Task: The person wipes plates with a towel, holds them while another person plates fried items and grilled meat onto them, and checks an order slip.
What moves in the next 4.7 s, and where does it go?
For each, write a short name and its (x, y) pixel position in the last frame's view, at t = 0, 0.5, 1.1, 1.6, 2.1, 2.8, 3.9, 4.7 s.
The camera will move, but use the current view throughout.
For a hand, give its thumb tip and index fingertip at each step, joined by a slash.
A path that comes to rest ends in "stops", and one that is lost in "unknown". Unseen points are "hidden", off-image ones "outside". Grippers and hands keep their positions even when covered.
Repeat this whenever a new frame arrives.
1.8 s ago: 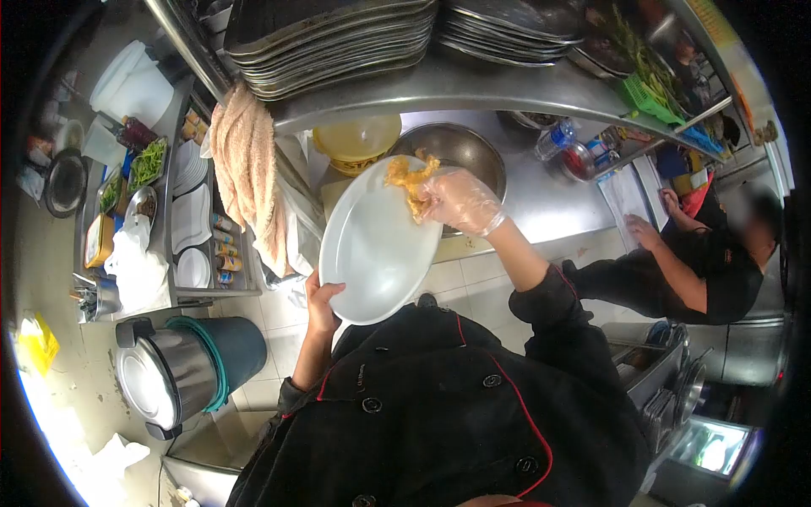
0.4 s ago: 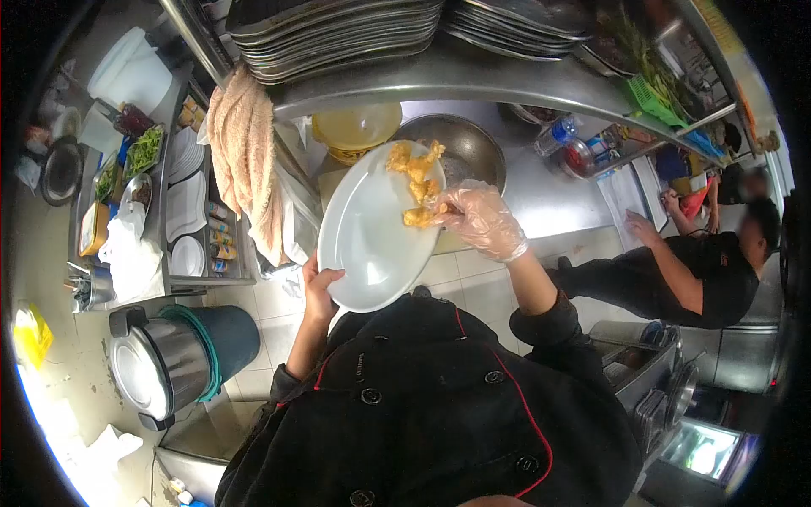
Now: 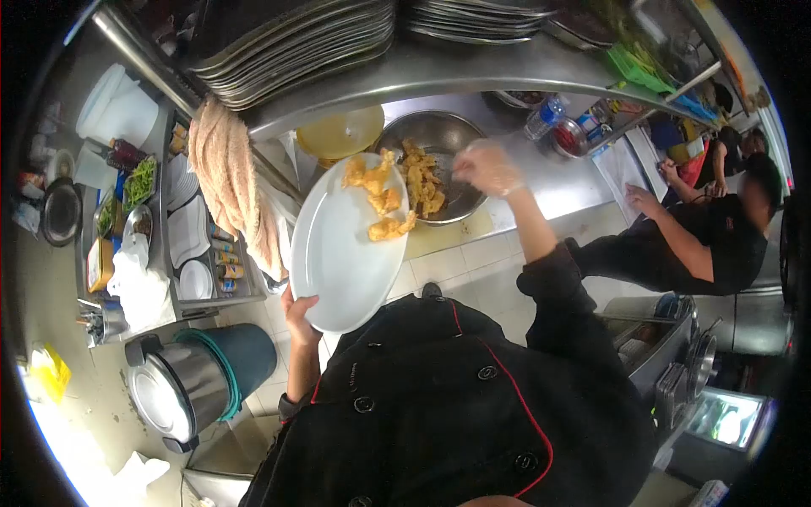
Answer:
white oval plate: (348, 242) (346, 242) (355, 235) (384, 217) (368, 221) (345, 232) (367, 225) (373, 226)
fried shrimp: (388, 228) (383, 224) (393, 217) (392, 216) (391, 214) (348, 213) (375, 207) (411, 209)
fried shrimp: (376, 175) (369, 171) (381, 165) (420, 152) (400, 152) (357, 160) (390, 152) (399, 151)
fried shrimp: (384, 202) (378, 196) (390, 190) (428, 175) (408, 176) (368, 186) (399, 180) (411, 176)
fried shrimp: hidden hidden hidden (379, 266) (344, 268) (331, 283) (343, 279) (345, 280)
fried shrimp: hidden hidden hidden hidden hidden (440, 187) (378, 284) (380, 290)
left hand: (313, 300)/(312, 268) (309, 302)/(309, 272) (315, 282)/(315, 261) (338, 248)/(345, 234) (318, 262)/(324, 251) (304, 280)/(307, 264) (315, 267)/(327, 252) (317, 268)/(330, 252)
right hand: (457, 178)/(462, 167) (426, 198)/(429, 184) (433, 182)/(438, 179) (406, 243)/(401, 238) (420, 230)/(410, 209) (453, 187)/(451, 185) (383, 245)/(383, 214) (442, 198)/(438, 189)

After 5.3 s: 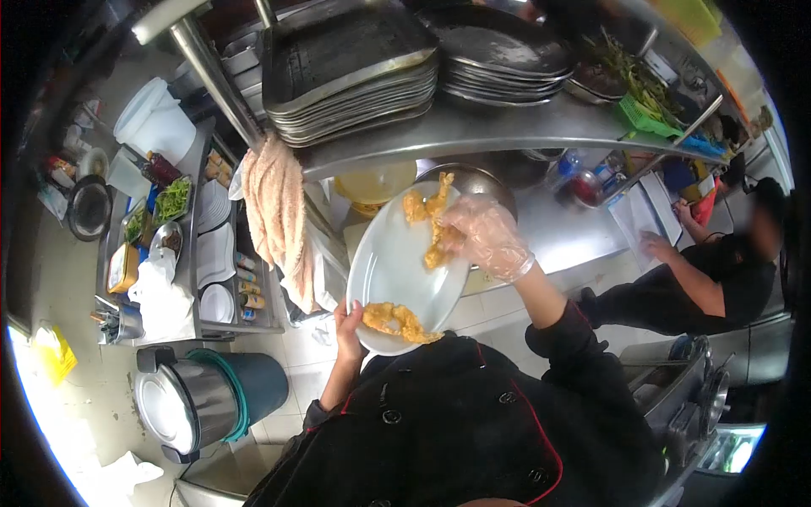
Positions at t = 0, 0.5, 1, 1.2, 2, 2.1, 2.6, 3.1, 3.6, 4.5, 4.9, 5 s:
white oval plate: (407, 267) (411, 267) (412, 266) (413, 267) (416, 273) (416, 272) (416, 271) (422, 272) (417, 270) (387, 277) (383, 275) (381, 276)
fried shrimp: (438, 253) (446, 247) (458, 239) (459, 243) (457, 254) (455, 254) (455, 254) (457, 252) (456, 250) (426, 248) (421, 244) (417, 243)
fried shrimp: (437, 202) (437, 197) (432, 198) (432, 200) (444, 211) (443, 210) (445, 202) (451, 203) (448, 200) (408, 208) (398, 204) (396, 205)
fried shrimp: (444, 231) (452, 221) (453, 218) (453, 218) (453, 233) (451, 229) (451, 229) (460, 226) (456, 224) (420, 229) (412, 225) (410, 224)
fried shrimp: (379, 317) (380, 315) (380, 314) (380, 314) (383, 319) (381, 318) (382, 316) (384, 316) (382, 314) (355, 325) stops
fried shrimp: (411, 326) (412, 325) (413, 324) (413, 325) (415, 331) (413, 330) (415, 329) (415, 330) (413, 327) (386, 335) stops
left hand: (355, 302)/(363, 294) (355, 300)/(367, 291) (359, 300)/(369, 291) (359, 300)/(370, 291) (360, 303)/(370, 293) (358, 302)/(369, 292) (359, 303)/(368, 293) (363, 300)/(372, 293) (361, 299)/(372, 291) (329, 314)/(338, 301) stops
right hand: (451, 242)/(452, 222) (464, 228)/(468, 213) (485, 215)/(487, 208) (480, 219)/(479, 210) (449, 203)/(442, 186) (451, 204)/(446, 184) (473, 229)/(461, 215) (474, 229)/(470, 216) (484, 245)/(483, 232) (471, 230)/(473, 226) (453, 223)/(448, 214) (456, 232)/(453, 222)

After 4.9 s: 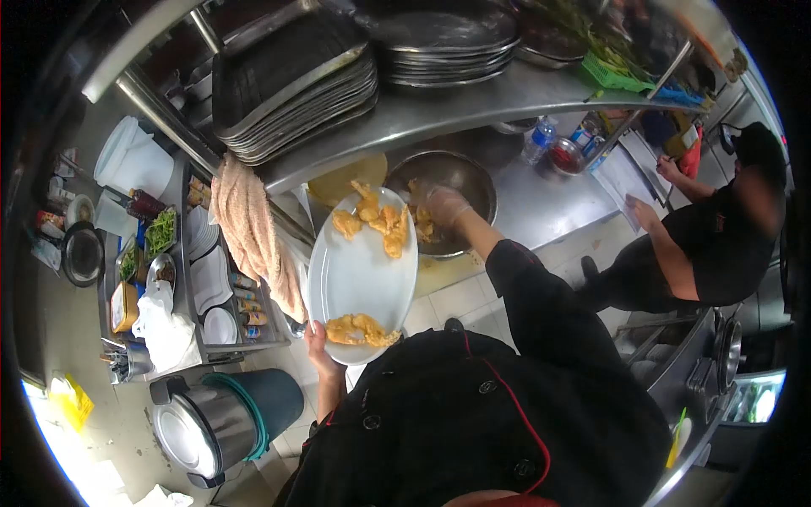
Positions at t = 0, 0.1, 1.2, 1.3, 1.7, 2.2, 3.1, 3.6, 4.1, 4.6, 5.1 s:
white oval plate: (362, 275) (360, 276) (391, 248) (392, 248) (387, 253) (363, 272) (362, 265) (369, 258) (361, 268) (352, 280) (351, 282)
fried shrimp: (395, 238) (392, 238) (430, 210) (431, 208) (425, 214) (394, 233) (394, 227) (405, 217) (394, 230) (382, 239) (383, 240)
fried shrimp: (367, 203) (365, 204) (402, 175) (402, 174) (396, 180) (365, 200) (364, 195) (375, 186) (363, 196) (349, 208) (351, 210)
fried shrimp: (384, 221) (382, 220) (419, 193) (419, 191) (414, 198) (384, 215) (382, 210) (392, 202) (383, 212) (369, 223) (370, 224)
fried shrimp: (341, 330) (341, 329) (371, 297) (371, 296) (364, 304) (344, 325) (347, 318) (352, 308) (343, 323) (338, 336) (336, 335)
fried shrimp: (374, 332) (374, 332) (407, 301) (407, 302) (399, 311) (378, 329) (379, 319) (384, 313) (377, 328) (370, 338) (369, 336)
fried shrimp: hidden hidden (403, 279) (402, 280) (411, 276) (387, 289) (385, 284) (389, 284) (381, 299) (374, 309) (372, 309)
fried shrimp: hidden hidden hidden hidden hidden hidden (466, 209) (394, 262) (395, 273) (384, 285) (384, 285)
left hand: (314, 324)/(322, 309) (313, 324)/(319, 309) (345, 289)/(355, 276) (346, 289)/(355, 276) (340, 295)/(350, 281) (317, 319)/(329, 305) (320, 312)/(330, 301) (325, 302)/(335, 291) (316, 317)/(321, 306) (308, 333)/(315, 320) (311, 331)/(322, 317)
right hand: (430, 211)/(425, 204) (433, 221)/(429, 211) (409, 281)/(426, 284) (414, 286)/(433, 285) (438, 242)/(445, 234) (438, 213)/(447, 211) (486, 201)/(482, 189) (424, 260)/(421, 257) (458, 191)/(458, 189) (414, 204)/(402, 187) (436, 208)/(434, 202)

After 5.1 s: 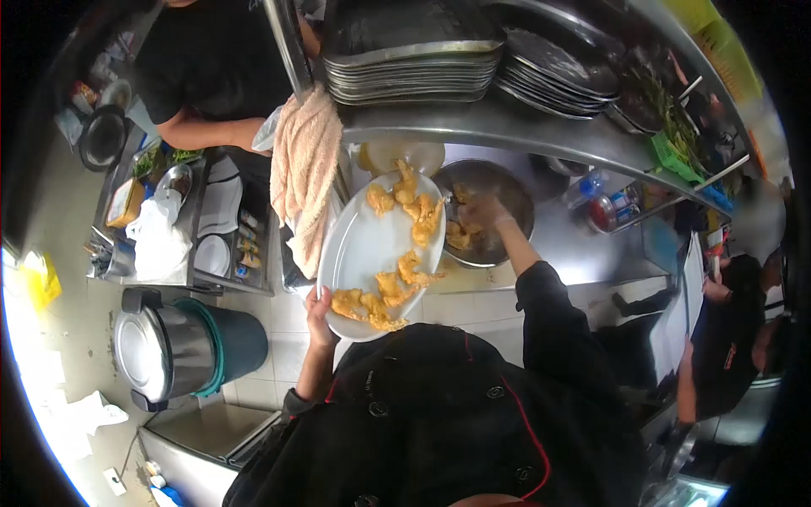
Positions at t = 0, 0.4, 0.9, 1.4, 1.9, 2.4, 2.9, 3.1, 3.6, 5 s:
white oval plate: (380, 256) (418, 260) (433, 267) (393, 264) (384, 264) (404, 263) (399, 261) (380, 267) (376, 264) (394, 258)
fried shrimp: (426, 227) (467, 242) (485, 251) (437, 245) (425, 239) (435, 240) (445, 242) (422, 242) (418, 239) (437, 233)
fried shrimp: (405, 186) (412, 192) (419, 199) (426, 206) (410, 200) (422, 202) (434, 205) (409, 205) (403, 201) (426, 197)
fried shrimp: (419, 207) (449, 218) (483, 232) (434, 225) (421, 219) (432, 220) (443, 221) (419, 224) (413, 221) (434, 215)
fried shrimp: (346, 303) (376, 293) (389, 295) (353, 305) (347, 308) (367, 298) (361, 302) (343, 308) (342, 307) (358, 296)
fried shrimp: (379, 314) (404, 311) (415, 315) (384, 315) (379, 315) (398, 309) (390, 311) (372, 314) (372, 313) (389, 301)
fried shrimp: (392, 289) (422, 291) (436, 296) (399, 292) (391, 291) (414, 286) (406, 289) (387, 292) (387, 289) (403, 281)
fried shrimp: (412, 270) (446, 278) (461, 285) (417, 281) (410, 276) (435, 279) (427, 278) (406, 280) (406, 276) (423, 269)
fried shrimp: hidden (461, 216) (445, 216) (398, 214) (381, 212) (393, 211) (405, 211) (382, 213) (375, 212) (396, 204)
fried shrimp: hidden hidden hidden hidden hidden (391, 244) (381, 237) (359, 242) (355, 242) (376, 230)
fried shrimp: hidden hidden hidden hidden hidden hidden hidden hidden (486, 214) (362, 253)
left hand: (324, 291)/(338, 280) (358, 272)/(371, 268) (372, 274)/(383, 268) (333, 289)/(344, 283) (326, 295)/(337, 285) (348, 281)/(362, 273) (341, 288)/(350, 277) (321, 295)/(329, 286) (321, 294)/(334, 285) (337, 281)/(350, 270)
right hand: (473, 216)/(473, 210) (472, 200)/(466, 192) (437, 203)/(436, 197) (498, 188)/(495, 185) (460, 193)/(454, 183) (407, 233)/(395, 225) (460, 183)/(458, 169) (472, 206)/(473, 199) (482, 201)/(484, 196) (479, 228)/(482, 223)

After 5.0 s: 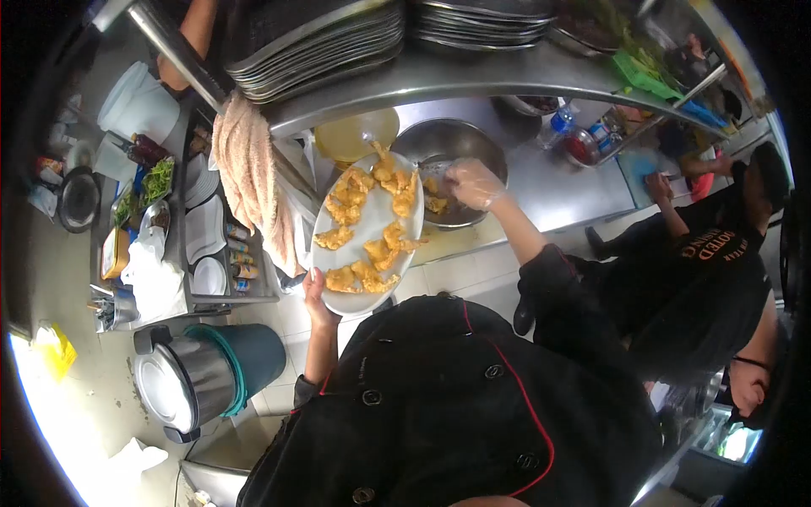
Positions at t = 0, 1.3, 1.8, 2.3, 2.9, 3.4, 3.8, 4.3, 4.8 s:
white oval plate: (366, 234) (364, 224) (364, 223) (389, 218) (400, 228) (398, 216) (395, 214) (394, 215) (366, 234)
fried shrimp: (404, 199) (398, 187) (400, 193) hidden hidden (443, 185) (439, 182) (438, 182) (408, 197)
fried shrimp: (384, 166) (375, 153) (381, 157) hidden hidden (425, 148) (421, 145) (419, 146) (389, 163)
fried shrimp: (397, 181) (390, 169) (395, 173) hidden hidden (436, 166) (431, 163) (431, 163) (400, 178)
fried shrimp: (340, 280) (358, 283) (350, 284) (372, 264) (385, 269) (380, 265) (375, 265) (366, 278) (358, 290)
fried shrimp: (371, 279) (380, 262) (372, 266) (400, 254) (412, 260) (410, 255) (406, 254) (394, 263) (383, 271)
fried shrimp: (380, 255) (379, 239) (375, 244) (405, 230) (419, 238) (412, 231) (408, 228) (403, 223) (381, 246)
fried shrimp: (398, 238) (396, 224) (393, 228) (412, 232) (438, 237) (433, 218) (429, 216) (433, 217) (404, 232)
fried shrimp: (356, 180) (349, 171) (355, 172) (383, 166) (389, 163) (395, 160) (390, 155) (390, 157) (360, 175)
fried shrimp: (342, 210) (337, 201) (338, 201) (375, 186) (379, 186) (383, 187) (379, 185) (379, 186) (347, 209)
fried shrimp: (333, 237) (330, 229) (331, 228) (360, 207) (364, 229) (358, 224) (354, 224) (354, 226) (327, 251)
fried shrimp: hidden hidden hidden (408, 203) (368, 220) (372, 205) (368, 205) (368, 207) (338, 230)
left hand: (314, 270)/(327, 256) (313, 265)/(322, 248) (308, 263)/(322, 248) (334, 232)/(353, 227) (347, 241)/(365, 230) (340, 239)/(355, 226) (335, 240)/(352, 225) (337, 244)/(352, 230) (307, 272)/(320, 255)
right hand: (449, 184)/(451, 179) (445, 161)/(444, 163) (420, 180)/(420, 176) (420, 185)/(402, 174) (376, 210)/(360, 200) (464, 209)/(473, 189) (458, 220)/(462, 210) (378, 288)/(367, 277) (484, 173)/(480, 163)

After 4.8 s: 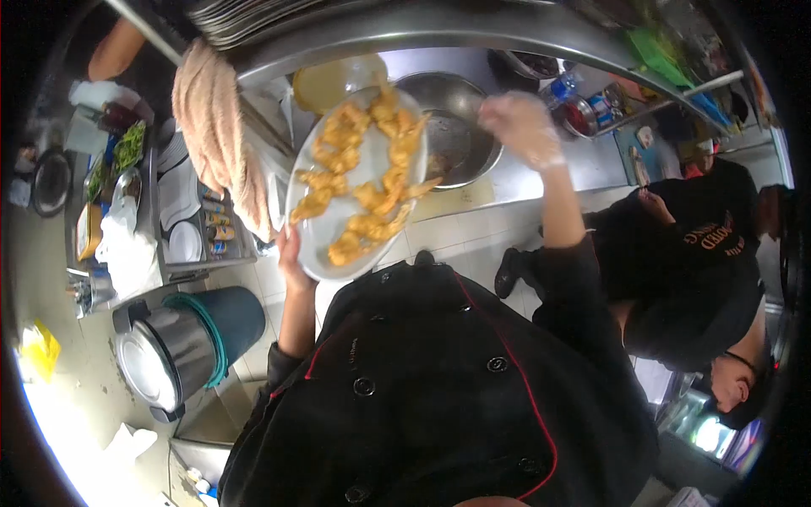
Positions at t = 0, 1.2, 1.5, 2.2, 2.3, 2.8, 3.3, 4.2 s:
white oval plate: (356, 185) (368, 178) (365, 184) (387, 253) (399, 279) (390, 448) (382, 452) (382, 458)
fried shrimp: (404, 144) (420, 140) (417, 153) (444, 259) (455, 291) (414, 461) (382, 476) (383, 480)
fried shrimp: (384, 106) (398, 102) (398, 108) (459, 216) (475, 251) (444, 461) (408, 480) (407, 484)
fried shrimp: (397, 123) (412, 123) (410, 130) (450, 239) (467, 273) (429, 462) (394, 479) (393, 482)
fried shrimp: (346, 248) (362, 236) (354, 243) (338, 296) (344, 311) (348, 439) (352, 433) (356, 441)
fried shrimp: (374, 227) hidden hidden (376, 296) (378, 316) (346, 445) (356, 446) (359, 452)
fried shrimp: (373, 199) hidden hidden (391, 277) (397, 300) (376, 448) (368, 454) (370, 459)
fried shrimp: (399, 184) hidden hidden (417, 284) (423, 311) (386, 456) (366, 464) (367, 468)
fried shrimp: (351, 119) (362, 116) (363, 123) (427, 201) (445, 234) (435, 453) (412, 468) (409, 473)
fried shrimp: (335, 157) (353, 148) (352, 155) (392, 222) (406, 248) (419, 447) (400, 453) (397, 459)
fried shrimp: (310, 205) (321, 192) (328, 207) (344, 238) (356, 261) (387, 441) (386, 434) (384, 442)
fried shrimp: (323, 181) (335, 165) (333, 171) (369, 230) (382, 255) (403, 444) (393, 444) (391, 450)
fried shrimp: (435, 166) (317, 230) (304, 240) (327, 275) (337, 297) (368, 470) (370, 438) (369, 446)
left hand: (288, 229)/(302, 210) (309, 212)/(326, 192) (307, 220)/(321, 195) (314, 243)/(338, 238) (324, 262)/(347, 255) (351, 438)/(371, 434) (384, 424)/(386, 426) (378, 426)/(370, 418)
right hand: (491, 123)/(486, 113) (354, 214)/(333, 222) (339, 235)/(316, 232) (458, 327)/(446, 311) (497, 387)/(503, 378) (349, 455)/(366, 448) (322, 433)/(330, 427) (313, 455)/(316, 451)

